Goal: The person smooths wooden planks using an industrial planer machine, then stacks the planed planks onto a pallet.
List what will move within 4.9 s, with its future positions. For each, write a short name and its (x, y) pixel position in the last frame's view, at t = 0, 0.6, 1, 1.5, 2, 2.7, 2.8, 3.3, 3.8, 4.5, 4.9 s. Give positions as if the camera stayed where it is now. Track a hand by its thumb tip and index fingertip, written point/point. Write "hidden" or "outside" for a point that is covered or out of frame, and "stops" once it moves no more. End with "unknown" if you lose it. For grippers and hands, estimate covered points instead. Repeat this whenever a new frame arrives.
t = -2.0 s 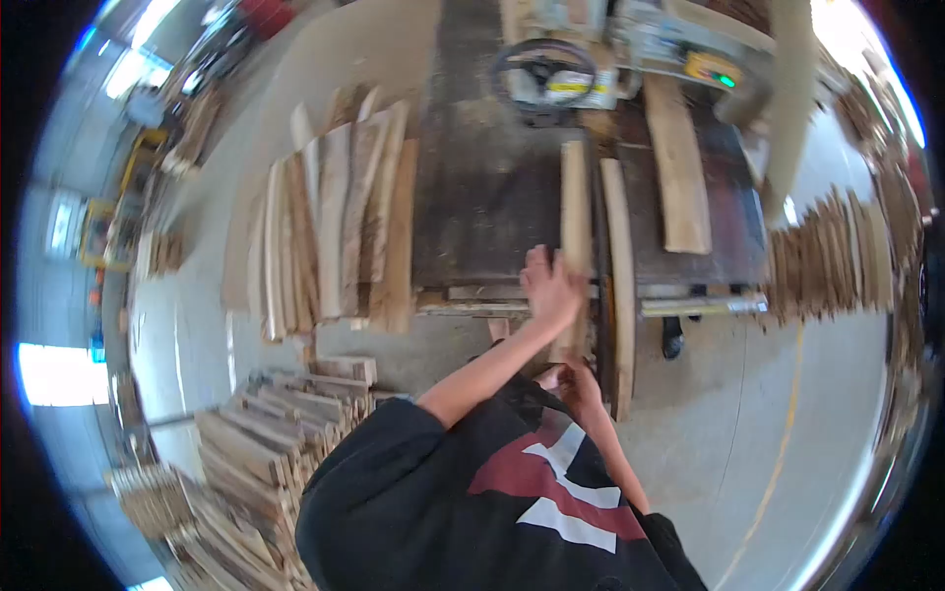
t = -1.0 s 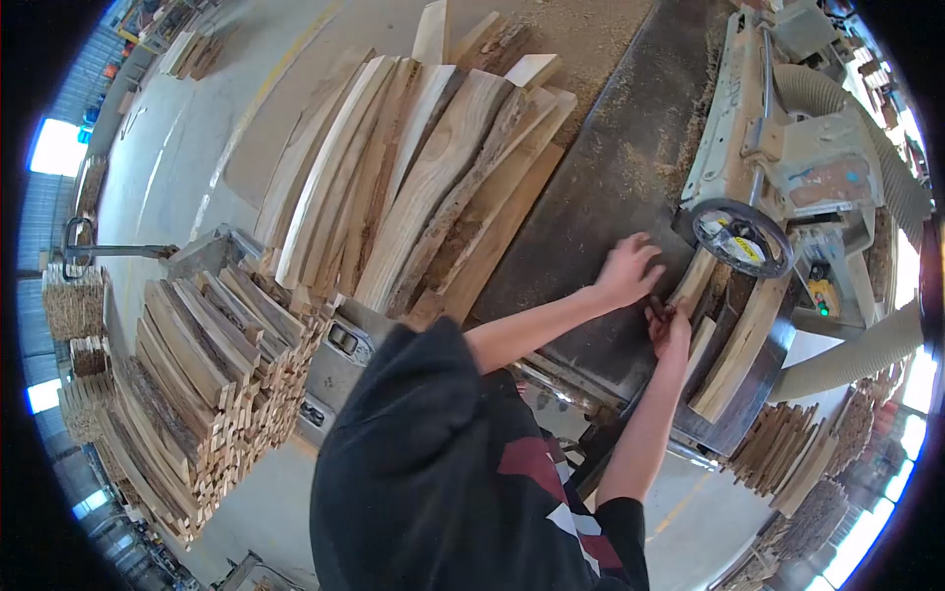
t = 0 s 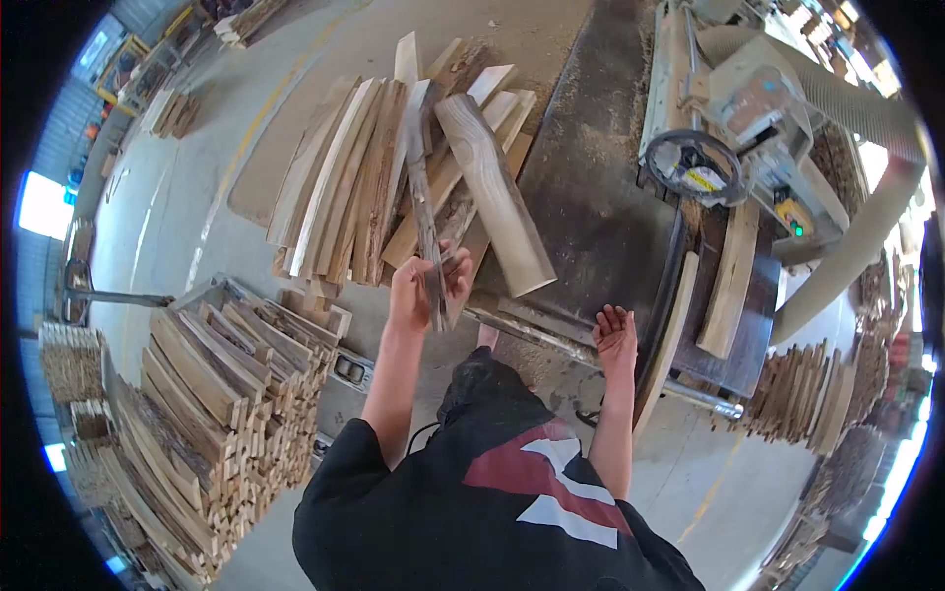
thin bark-edged wood strip: (424, 214) (628, 249) (643, 324) (734, 371) (713, 323) stops
wide wavy-grained plank: (495, 192) (495, 192) (501, 190) (527, 186) (532, 196) (596, 315) (601, 321) (594, 249) (583, 73) (635, 32) (659, 15)
narrow tan plank: (418, 222) (418, 222) (418, 222) (418, 222) (418, 222) (418, 222) (418, 222) (418, 222) (468, 101) (471, 165) (579, 254)
left hand: (430, 256)/(448, 241) (581, 337)/(572, 309) (529, 269)/(505, 251) (535, 273)/(534, 253) (531, 278)/(507, 230) (541, 323)/(582, 340) (545, 323)/(580, 336) (540, 275)/(573, 288) (448, 170)/(438, 153) (451, 205)/(458, 201) (543, 280)/(554, 289)
right hand: (632, 314)/(618, 310) (592, 373)/(595, 366) (640, 428)/(634, 423) (687, 433)/(685, 430) (658, 377)/(660, 371) (564, 417)/(576, 399) (562, 418)/(568, 408) (565, 352)/(549, 350) (598, 127)/(581, 130) (600, 227)/(583, 225) (579, 366)/(558, 358)

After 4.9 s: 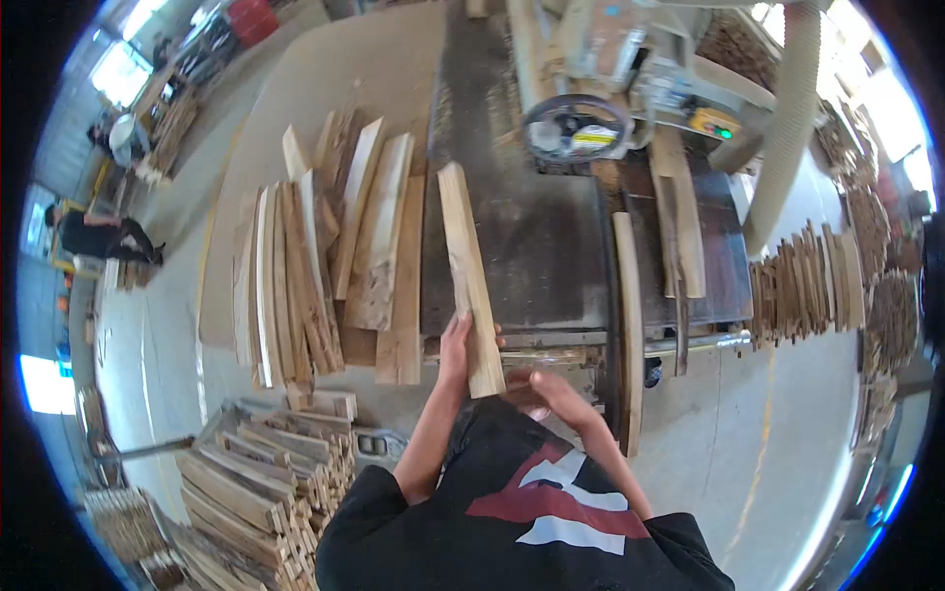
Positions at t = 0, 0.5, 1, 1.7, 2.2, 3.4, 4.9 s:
narrow tan plank: (470, 281) (575, 293) (563, 287) (591, 248) (588, 202) hidden hidden
pale planed-face plank: (356, 204) (356, 204) (356, 204) (356, 204) (356, 204) (360, 211) (585, 218)
left hand: (465, 312)/(481, 314) (577, 328)/(565, 307) (572, 313)/(553, 294) (594, 265)/(593, 240) (574, 184)/(569, 172) (390, 263)/(356, 253) (592, 237)/(582, 213)
right hand: (530, 377)/(513, 375) (582, 398)/(577, 391) (561, 400)/(579, 378) (595, 329)/(573, 346) (588, 238)/(574, 256) (574, 296)/(564, 295) (591, 299)/(579, 316)

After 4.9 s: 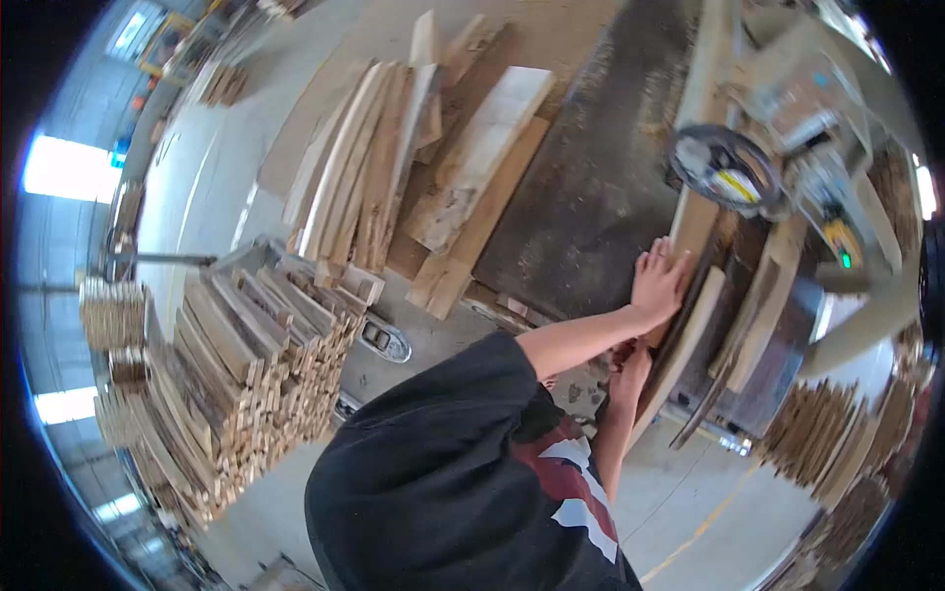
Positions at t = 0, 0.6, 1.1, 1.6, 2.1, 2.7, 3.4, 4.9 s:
pale planed-face plank: (685, 254) (699, 227) hidden hidden hidden hidden hidden hidden
narrow whitish plank: (337, 160) (337, 160) (361, 139) (451, 202) (452, 227) (604, 296) (665, 299) (703, 220)
left hand: (682, 278)/(686, 250) (507, 155)/(506, 136) (348, 192)/(331, 171) (423, 216)/(443, 199) (428, 219)/(471, 201) (602, 286)/(602, 292) (667, 330)/(655, 299) (460, 216)/(436, 180)
right hand: (646, 334)/(626, 343) (691, 242)/(673, 246) (688, 212)/(673, 216) (643, 311)/(634, 305) (643, 313)/(636, 306) (572, 417)/(547, 405) (615, 395)/(588, 385) (703, 212)/(679, 212)

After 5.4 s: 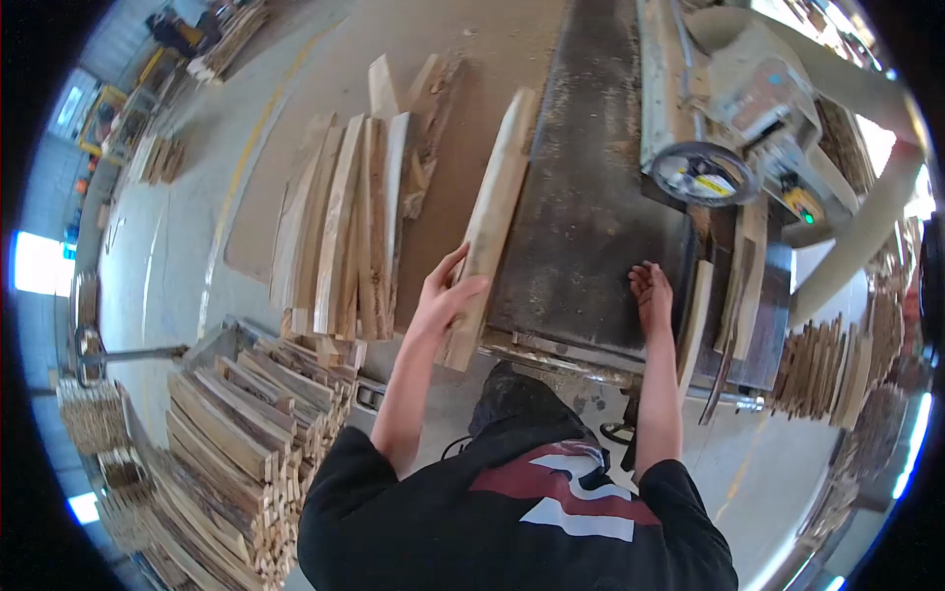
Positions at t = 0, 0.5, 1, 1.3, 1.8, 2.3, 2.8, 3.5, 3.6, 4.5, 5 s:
wide plank with dark knot: (495, 207) (603, 321) (633, 346) (609, 335) (635, 335) (657, 290) (665, 246) (670, 206) hidden hidden hidden
flat light-brown plank: (472, 310) (472, 310) (472, 310) (472, 310) (472, 310) (472, 310) (472, 310) (490, 235) (490, 247) (643, 345) (686, 331)
left hand: (481, 276)/(472, 250) (553, 366)/(580, 365) (603, 431)/(606, 407) (582, 381)/(562, 385) (618, 374)/(600, 341) (643, 328)/(628, 303) (658, 246)/(640, 223) (490, 323)/(467, 286) (486, 319)/(465, 284) (610, 376)/(602, 352) (661, 350)/(659, 321)
right hand: (658, 267)/(645, 264) (628, 383)/(594, 377) (620, 452)/(625, 424) (586, 440)/(613, 412) (605, 426)/(599, 418) (649, 378)/(617, 385) (665, 301)/(648, 315) (673, 225)/(662, 234) (664, 236)/(655, 241) (606, 422)/(594, 402) (647, 395)/(624, 401)

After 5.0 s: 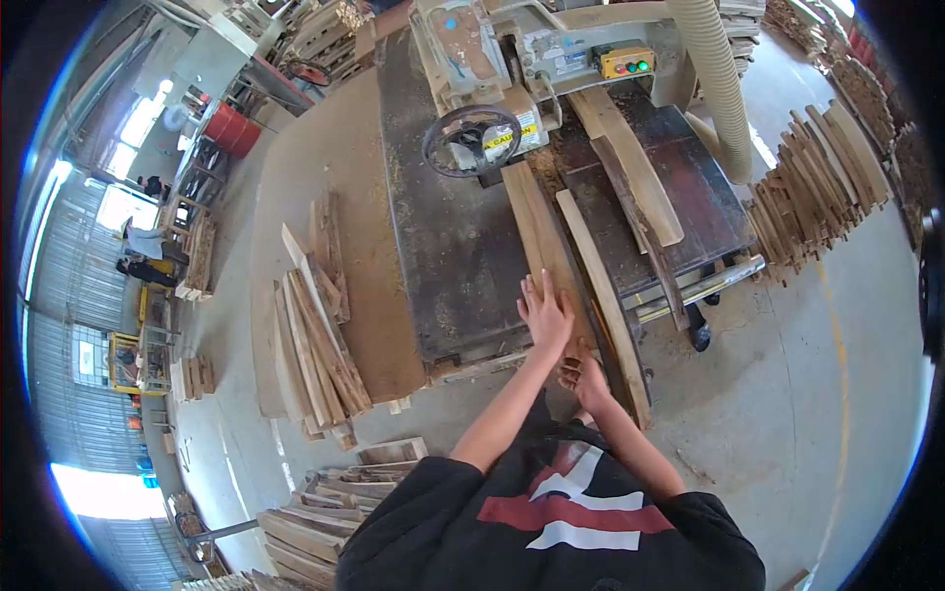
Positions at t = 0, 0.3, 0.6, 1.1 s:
flat light-brown plank: (546, 263) (541, 242) (537, 218) (528, 185)
left hand: (563, 294)/(542, 272) (552, 259)/(530, 238) (530, 219)/(508, 200) (372, 290)/(365, 284)
right hand: (583, 340)/(568, 359) (570, 306)/(559, 327) (553, 262)/(540, 277) (533, 197)/(523, 213)

